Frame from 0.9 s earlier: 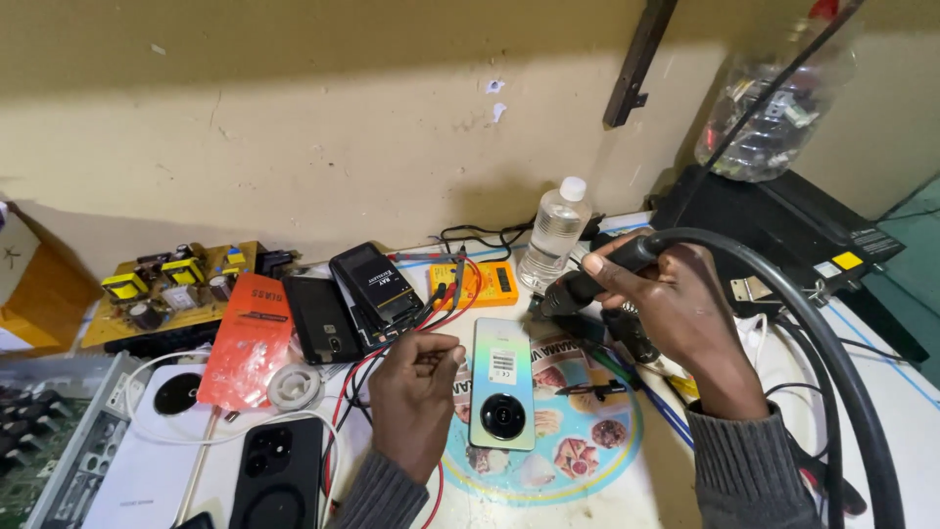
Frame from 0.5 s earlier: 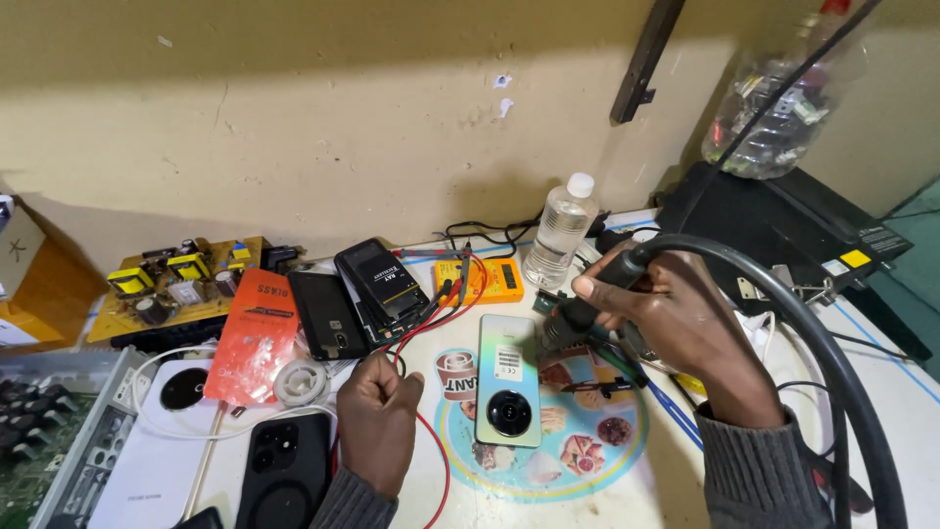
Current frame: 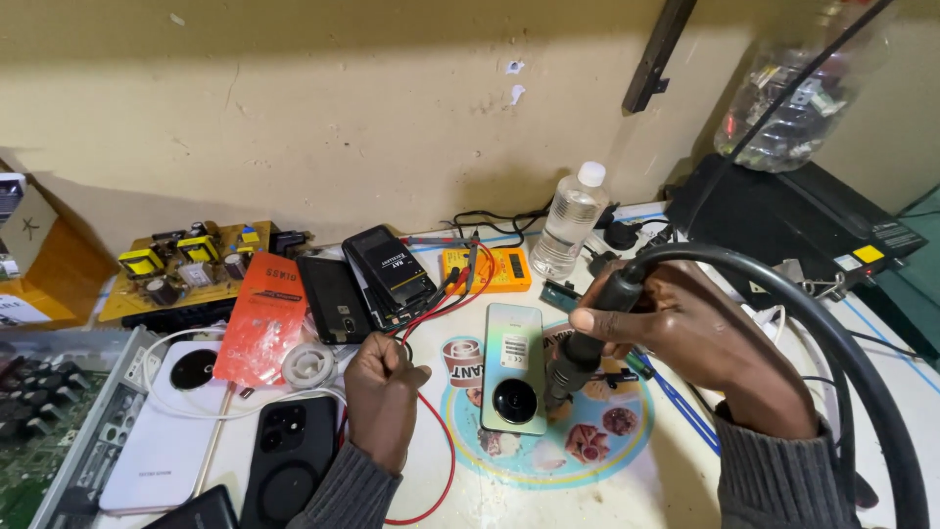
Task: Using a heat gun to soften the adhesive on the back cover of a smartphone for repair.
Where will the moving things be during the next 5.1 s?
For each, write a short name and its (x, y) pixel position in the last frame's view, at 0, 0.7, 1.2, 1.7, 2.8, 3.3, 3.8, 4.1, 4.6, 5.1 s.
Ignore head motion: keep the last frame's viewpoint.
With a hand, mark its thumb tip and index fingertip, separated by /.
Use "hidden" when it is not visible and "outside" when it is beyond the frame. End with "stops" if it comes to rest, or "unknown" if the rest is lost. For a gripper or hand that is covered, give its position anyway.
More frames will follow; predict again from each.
black heat gun with hose: (595, 328) (534, 327) (546, 271) (543, 314) (681, 320) (647, 294) (822, 319) (926, 336) (823, 276) (820, 294)
left hand: (425, 372)/(389, 374) (428, 357)/(382, 377) (428, 356)/(385, 375) (429, 355)/(386, 375) (562, 366)/(578, 394) (685, 330)/(686, 338) (901, 388)/(864, 396) (803, 426)/(798, 393) (498, 343)/(509, 325) (469, 344)/(477, 332)
right hand: (569, 321)/(582, 320) (519, 321)/(526, 325) (542, 260)/(542, 264) (535, 296)/(541, 300) (686, 364)/(718, 316) unknown

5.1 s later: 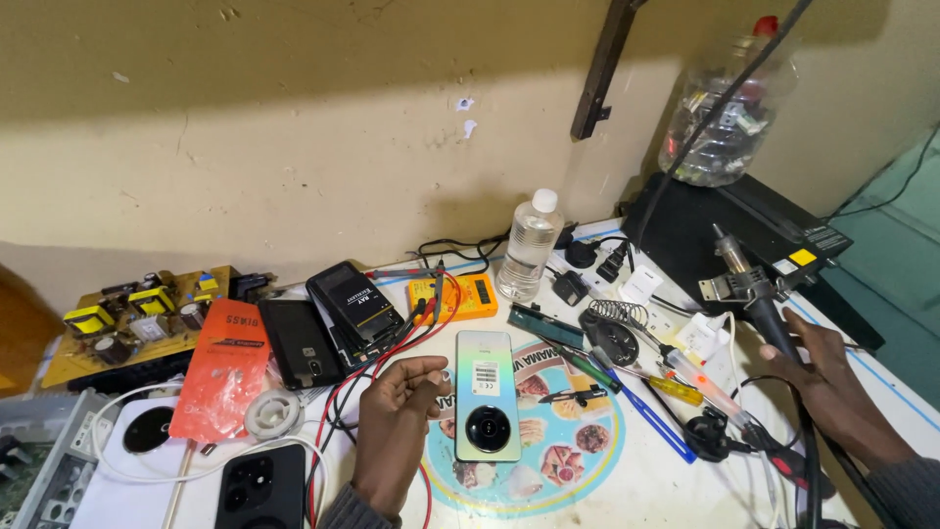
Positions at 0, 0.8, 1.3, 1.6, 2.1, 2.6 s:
light green smartphone with round camera: (486, 395) (486, 395) (486, 395) (486, 395) (478, 393) (454, 415)
thin black pry tool: (573, 395) (573, 395) (573, 395) (558, 400) (535, 395) (514, 370)
left hand: (438, 377)/(445, 363) (442, 380)/(450, 367) (443, 392)/(450, 376) (444, 398)/(448, 377) (524, 411)/(463, 333) (440, 386)/(467, 361)
right hand: (759, 343)/(780, 315) (742, 334)/(754, 322) unknown

